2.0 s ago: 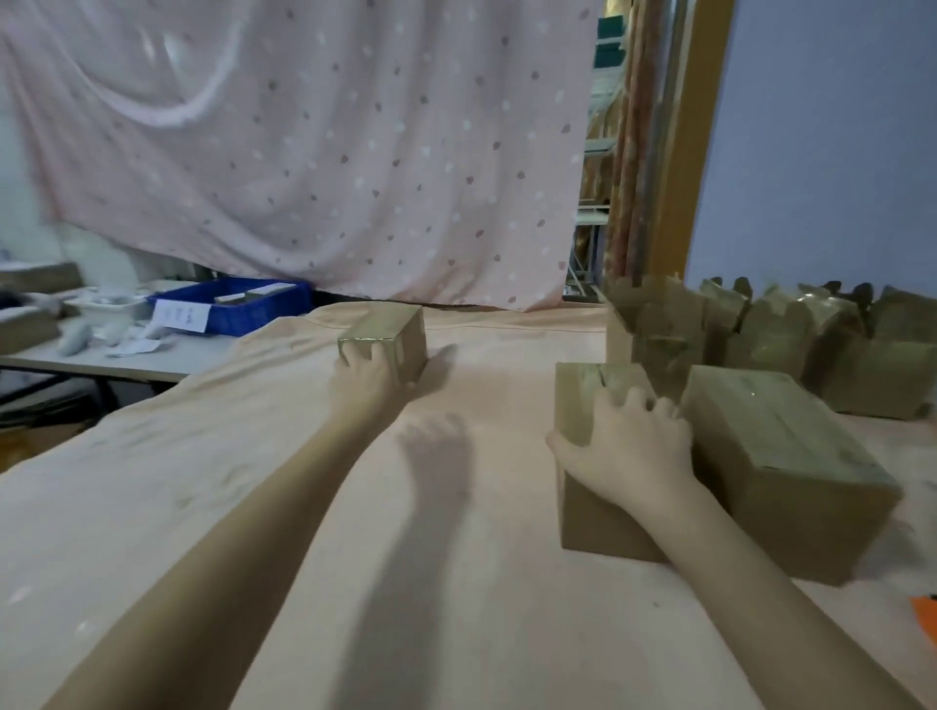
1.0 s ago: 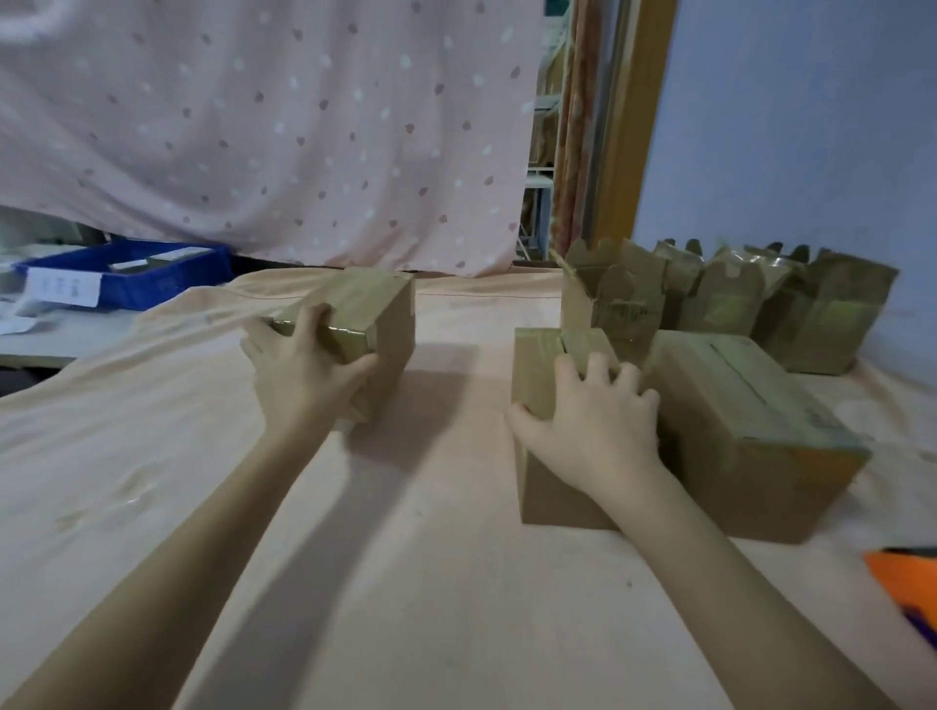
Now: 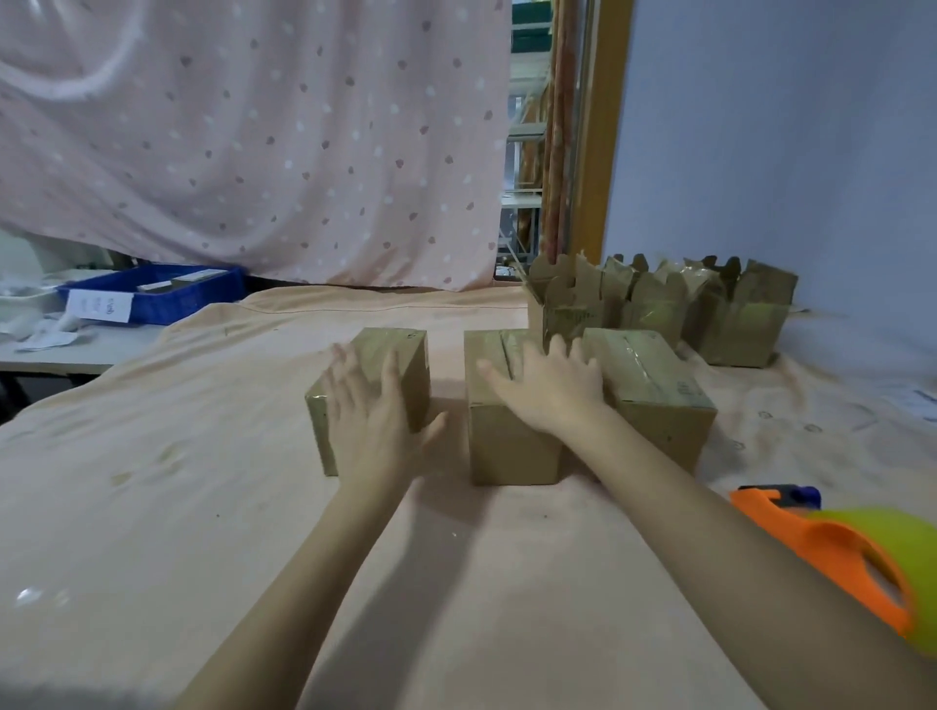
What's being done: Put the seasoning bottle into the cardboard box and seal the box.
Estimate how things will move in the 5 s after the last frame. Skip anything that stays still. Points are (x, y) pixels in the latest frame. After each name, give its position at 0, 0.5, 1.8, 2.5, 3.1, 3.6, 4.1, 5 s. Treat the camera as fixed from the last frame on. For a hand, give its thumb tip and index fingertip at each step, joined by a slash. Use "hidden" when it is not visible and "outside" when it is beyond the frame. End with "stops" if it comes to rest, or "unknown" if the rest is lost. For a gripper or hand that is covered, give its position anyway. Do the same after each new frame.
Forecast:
sealed cardboard box: (509, 408) (510, 403) (506, 411) (509, 407) (538, 403) (550, 412) stops
sealed cardboard box: (649, 395) (641, 408) (721, 428) (718, 405) stops
left hand: (441, 411)/(384, 353) (580, 383)/(507, 376) (587, 356)/(559, 305) (538, 457)/(478, 393) (553, 435)/(552, 354) (525, 392)/(506, 338) (271, 446)/(289, 417) (340, 428)/(328, 371)
right hand: (481, 359)/(530, 340) (603, 382)/(656, 355) (682, 344)/(677, 334) (467, 373)/(527, 350) (567, 363)/(563, 391) (572, 364)/(580, 356) (338, 364)/(371, 356) (387, 357)/(410, 368)

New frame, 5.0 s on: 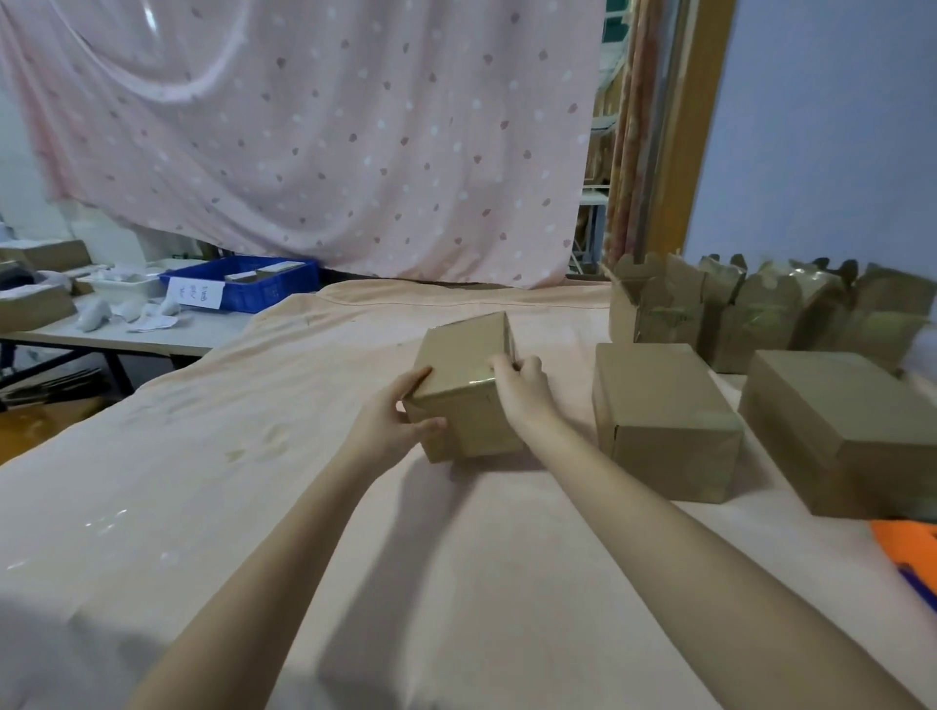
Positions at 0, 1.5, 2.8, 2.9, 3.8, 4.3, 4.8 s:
sealed cardboard box: (466, 388) (449, 427) stops
left hand: (441, 422)/(430, 365) (676, 378)/(635, 364) outside outside outside outside outside
right hand: (491, 353)/(507, 365) (681, 390)/(689, 373) outside outside outside outside outside

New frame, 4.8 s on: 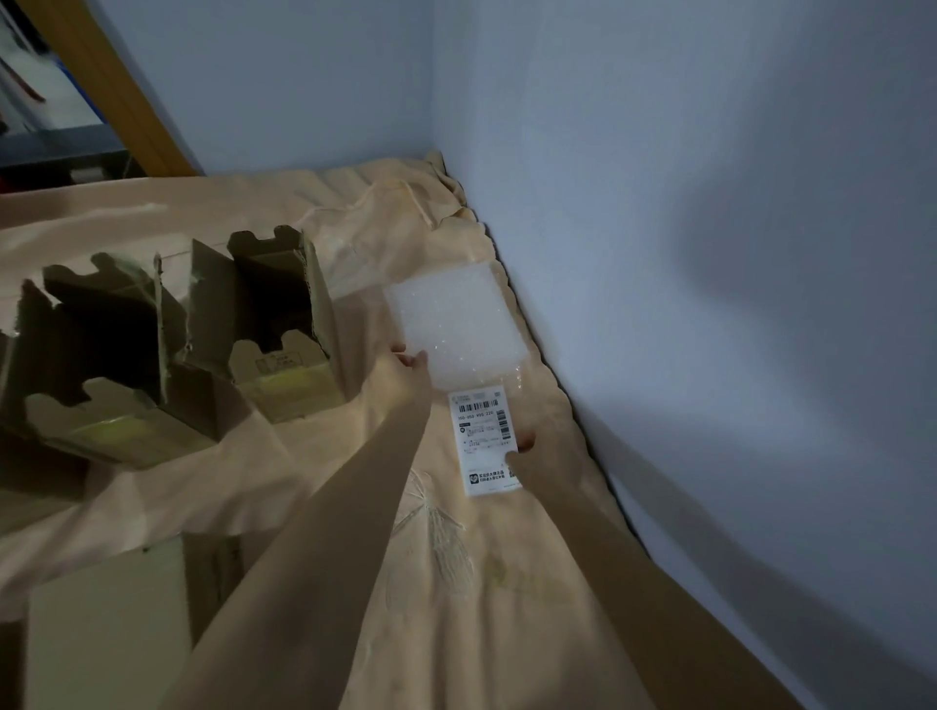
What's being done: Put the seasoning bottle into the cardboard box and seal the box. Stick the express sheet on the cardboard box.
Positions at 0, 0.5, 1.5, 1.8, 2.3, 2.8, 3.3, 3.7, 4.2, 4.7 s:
white printed shipping label: (485, 441) (484, 448) (243, 645) outside outside outside outside outside outside outside
stack of white shipping labels: (485, 441) (484, 448) (254, 628) outside outside outside outside outside outside outside
left hand: (419, 350)/(405, 347) (403, 377)/(399, 385) (200, 662)/(208, 652) outside outside outside outside outside outside outside
right hand: (516, 456)/(502, 447) (514, 468)/(511, 459) (287, 657)/(274, 666) outside outside outside outside outside outside outside

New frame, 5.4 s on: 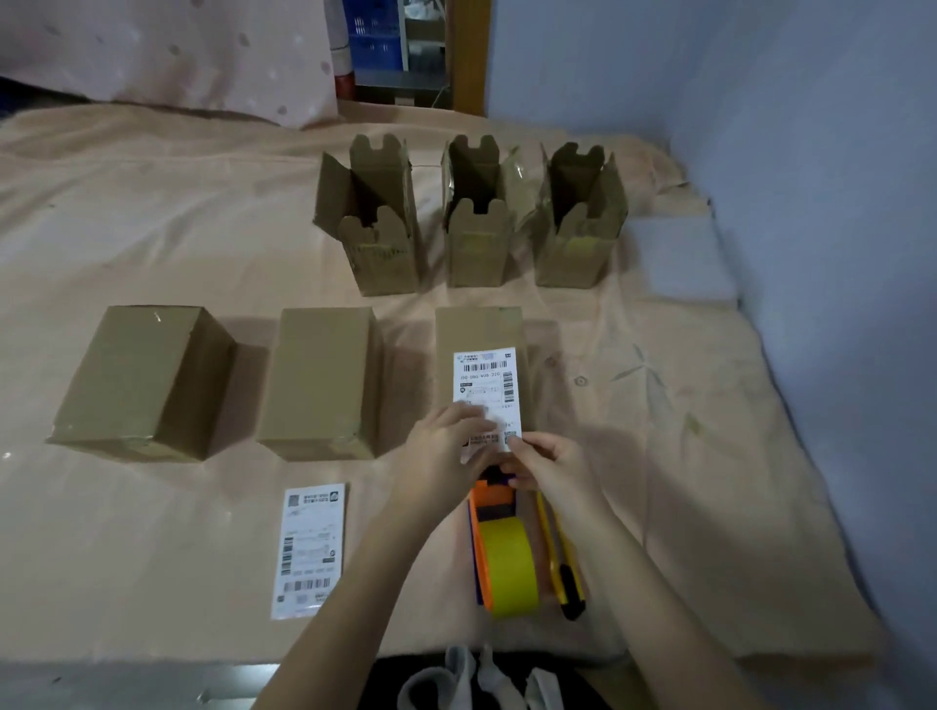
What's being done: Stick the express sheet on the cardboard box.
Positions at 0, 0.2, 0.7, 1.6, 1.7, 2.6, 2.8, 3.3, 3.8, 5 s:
white printed shipping label: (486, 400) (490, 397) (483, 383) (482, 376) (482, 377) (482, 377) (482, 377) (482, 378) (463, 384) (493, 380)
left hand: (491, 447)/(490, 426) (505, 444)/(502, 430) (498, 425)/(501, 415) (499, 413)/(504, 405) (496, 417)/(503, 407) (498, 413)/(502, 412) (499, 414)/(502, 413) (500, 404)/(499, 414) (473, 410)/(490, 408) (479, 413)/(498, 400)
right hand: (508, 439)/(499, 437) (519, 435)/(507, 433) (514, 420)/(503, 415) (513, 410)/(502, 406) (511, 410)/(502, 407) (509, 413)/(500, 418) (511, 413)/(502, 420) (507, 411)/(498, 418) (511, 418)/(505, 426) (514, 411)/(509, 406)

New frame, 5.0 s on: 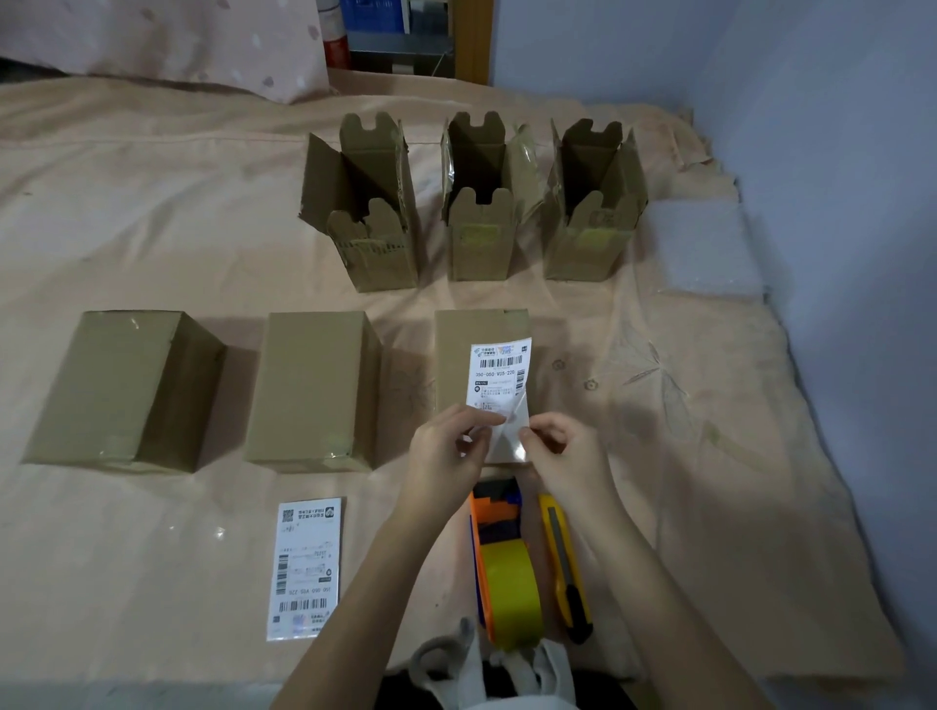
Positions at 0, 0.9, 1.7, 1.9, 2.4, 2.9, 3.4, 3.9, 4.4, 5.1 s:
white printed shipping label: (496, 395) (494, 399) (496, 407) (491, 409) (483, 404) (489, 394) (511, 403) (515, 399) (509, 376) (521, 399)
white label backing paper: hidden (503, 451) (518, 429) (523, 418) (537, 414) (591, 409) (605, 440) (606, 432) stops
left hand: (481, 431)/(501, 418) (504, 414)/(481, 410) (485, 407)/(484, 408) (475, 404)/(476, 404) (459, 398)/(459, 400) (453, 391)/(453, 392) (475, 400)/(478, 400) (482, 396)/(484, 399) (535, 405)/(526, 396) (490, 376)/(477, 375)
right hand: (519, 429)/(513, 424) (520, 419)/(516, 425) (527, 412)/(526, 410) (534, 411)/(532, 408) (561, 408)/(559, 405) (619, 408)/(618, 401) (624, 443)/(623, 442) (602, 404)/(595, 400) (529, 380)/(520, 374) (556, 391)/(542, 392)

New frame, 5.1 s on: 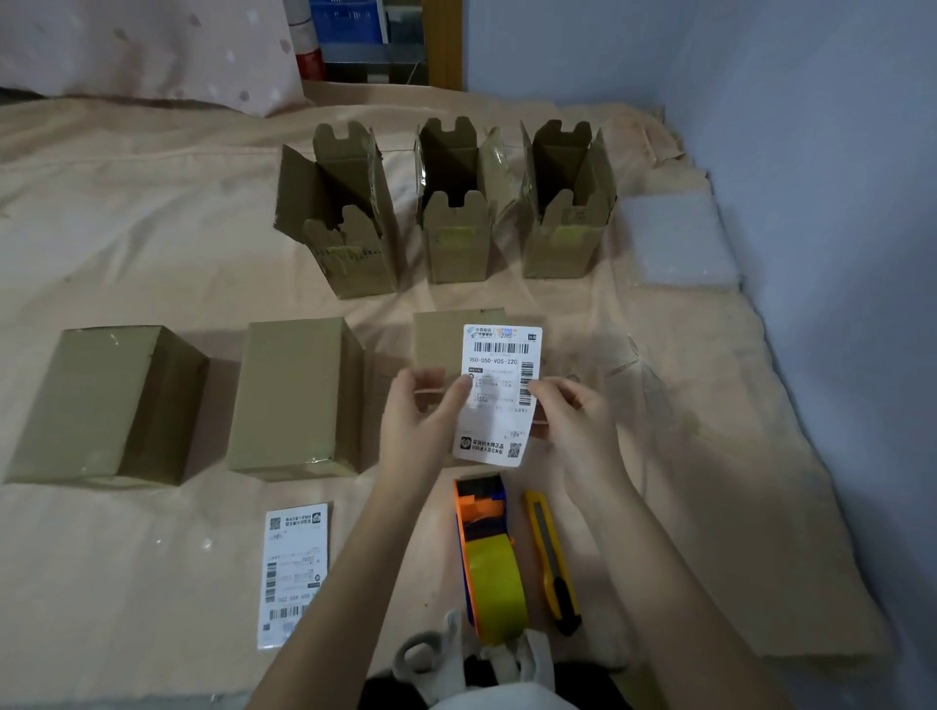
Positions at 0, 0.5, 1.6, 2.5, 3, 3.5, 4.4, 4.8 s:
white printed shipping label: (496, 395) (486, 394) (468, 377) stops
left hand: (464, 373)/(452, 373) (456, 384)/(457, 397) (440, 359)/(437, 375) (438, 361)/(434, 375) (440, 360)/(435, 374) (439, 360)/(435, 375) (438, 363)/(432, 376) (436, 359)/(427, 373)
right hand: (531, 385)/(516, 387) (513, 385)/(507, 377) (494, 369)/(514, 368) (490, 371)/(512, 368) (491, 370)/(511, 369) (490, 370)/(510, 368) (490, 372)/(512, 366) (470, 381)/(478, 342)

